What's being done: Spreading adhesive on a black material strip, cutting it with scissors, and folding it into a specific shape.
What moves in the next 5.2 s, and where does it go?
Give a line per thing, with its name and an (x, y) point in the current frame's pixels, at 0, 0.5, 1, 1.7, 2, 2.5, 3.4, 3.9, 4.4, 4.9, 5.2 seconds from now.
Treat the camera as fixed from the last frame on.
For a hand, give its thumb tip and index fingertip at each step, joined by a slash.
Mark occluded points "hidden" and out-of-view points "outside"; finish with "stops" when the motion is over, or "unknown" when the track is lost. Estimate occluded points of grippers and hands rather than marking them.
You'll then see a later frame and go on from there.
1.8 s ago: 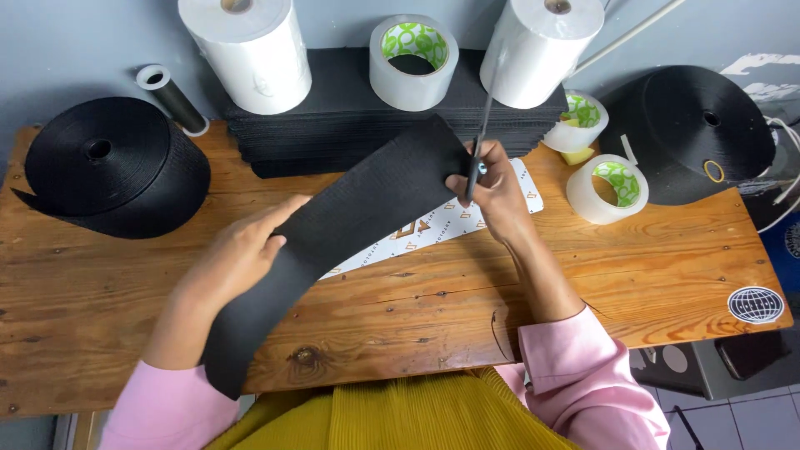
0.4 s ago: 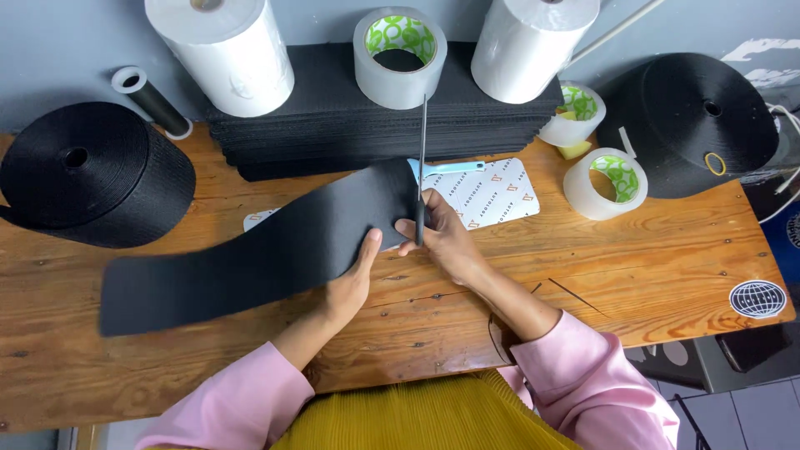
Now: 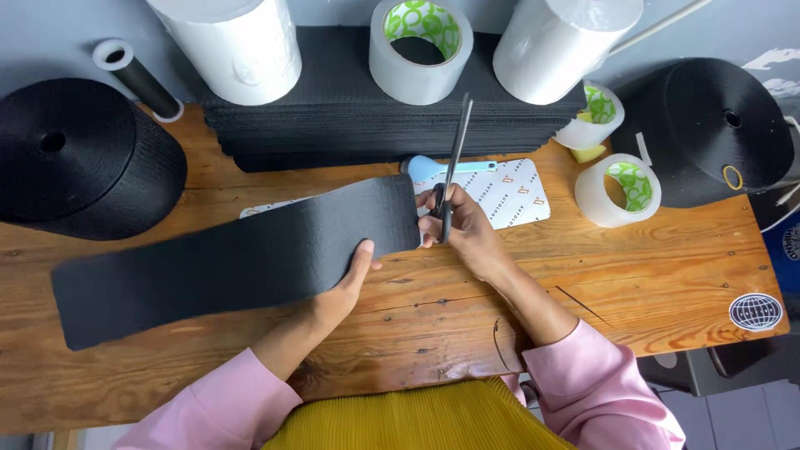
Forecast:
black-handled scissors: (451, 172) (441, 196) (425, 224) (427, 226) (426, 226) (427, 227) (428, 223) stops
left hand: (377, 250)/(365, 244) (381, 259)/(349, 241) (371, 268)/(341, 244) (381, 276)/(357, 255) (379, 270)/(362, 249) (385, 282)/(364, 257) (374, 277)/(354, 234) (375, 284)/(378, 261) (380, 285)/(379, 267) (383, 277)/(375, 261) (384, 292)/(385, 279)
right hand: (419, 221)/(429, 206) (434, 239)/(441, 221) (429, 257)/(429, 252) (431, 261)/(434, 256) (433, 263)/(436, 258) (439, 264)/(438, 256) (432, 269)/(445, 240) (428, 266)/(446, 232) stops

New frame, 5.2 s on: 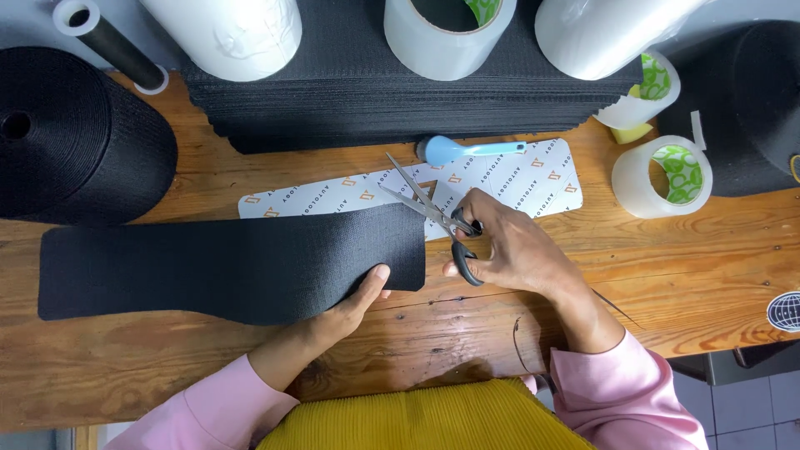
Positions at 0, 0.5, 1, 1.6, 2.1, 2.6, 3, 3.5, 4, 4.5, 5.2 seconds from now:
black material strip: (235, 269) (235, 269) (236, 268) (235, 269) (236, 268) (236, 267) (237, 264) (239, 263) (242, 260) (245, 262) (335, 221)
black-handled scissors: (439, 216) (438, 216) (438, 217) (439, 217) (442, 217) (449, 216) (511, 151) (459, 179) (444, 213) (466, 244) (466, 244)
left hand: (390, 291)/(392, 278) (380, 290)/(386, 270) (382, 291)/(389, 268) (377, 285)/(378, 263) (391, 282)/(375, 271) (396, 286)/(383, 271) (392, 298)/(400, 277) (389, 285)/(406, 264) (394, 270)/(405, 249) (406, 264)/(401, 246) (401, 234)/(375, 259)
right hand: (441, 272)/(462, 227) (441, 269)/(463, 225) (442, 268)/(464, 226) (445, 268)/(467, 226) (448, 266)/(473, 230) (449, 254)/(471, 230) (483, 201)/(481, 200) (455, 217)/(470, 219) (467, 237)/(477, 198) (456, 223)/(448, 205) (514, 173)/(515, 165)

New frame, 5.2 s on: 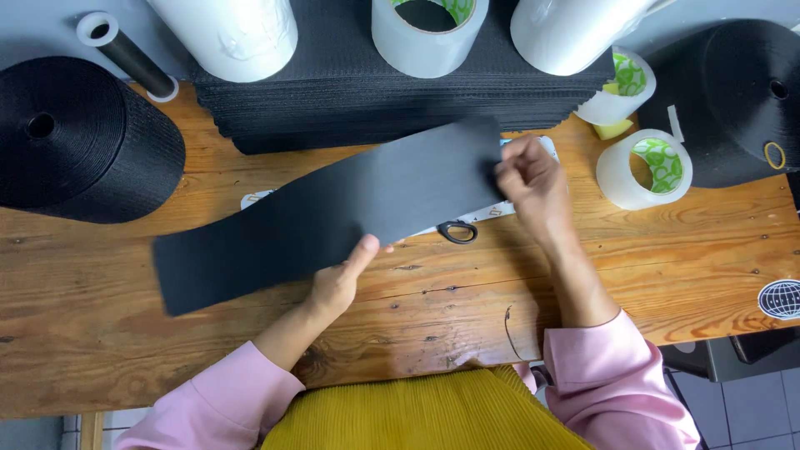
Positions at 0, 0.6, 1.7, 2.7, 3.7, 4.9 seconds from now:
black material strip: (331, 215) (371, 198) (267, 173) (360, 246) (354, 243) (276, 279)
left hand: (393, 225)/(371, 253) (322, 235)/(325, 214) (232, 175)/(204, 152) (388, 186)/(370, 195) (302, 298)/(297, 237) (402, 194)/(394, 172)
right hand: (500, 167)/(501, 158) (546, 158)/(551, 144) (488, 223)/(474, 187) (422, 274)/(425, 263) (478, 174)/(468, 217) (413, 245)/(411, 254)

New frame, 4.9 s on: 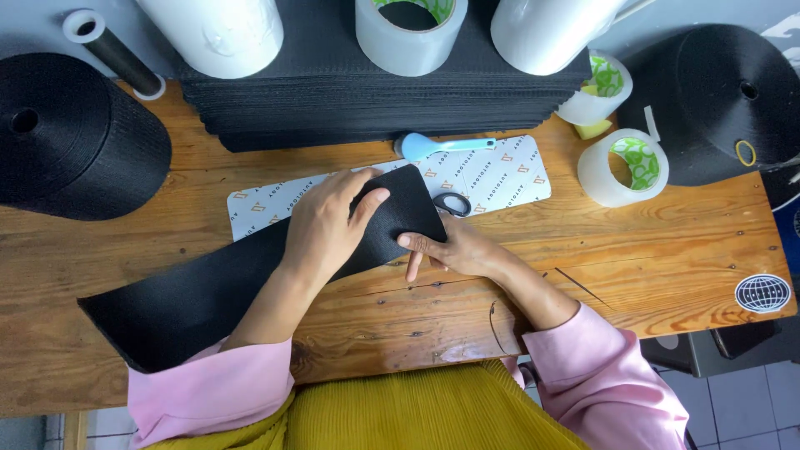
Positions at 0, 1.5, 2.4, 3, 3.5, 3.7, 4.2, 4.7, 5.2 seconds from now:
black-handled scissors: (442, 202) (417, 193) (423, 176) (434, 164) (439, 185) stops
left hand: (387, 190)/(380, 169) (381, 200)/(377, 202) (382, 202)/(376, 205) (382, 203)/(378, 204) (382, 204)/(380, 203) stops
right hand: (400, 241)/(398, 251) (449, 214)/(447, 203) (465, 210)/(465, 191) (451, 215)/(464, 183) (467, 230)/(471, 194) (473, 226)/(471, 188) stops

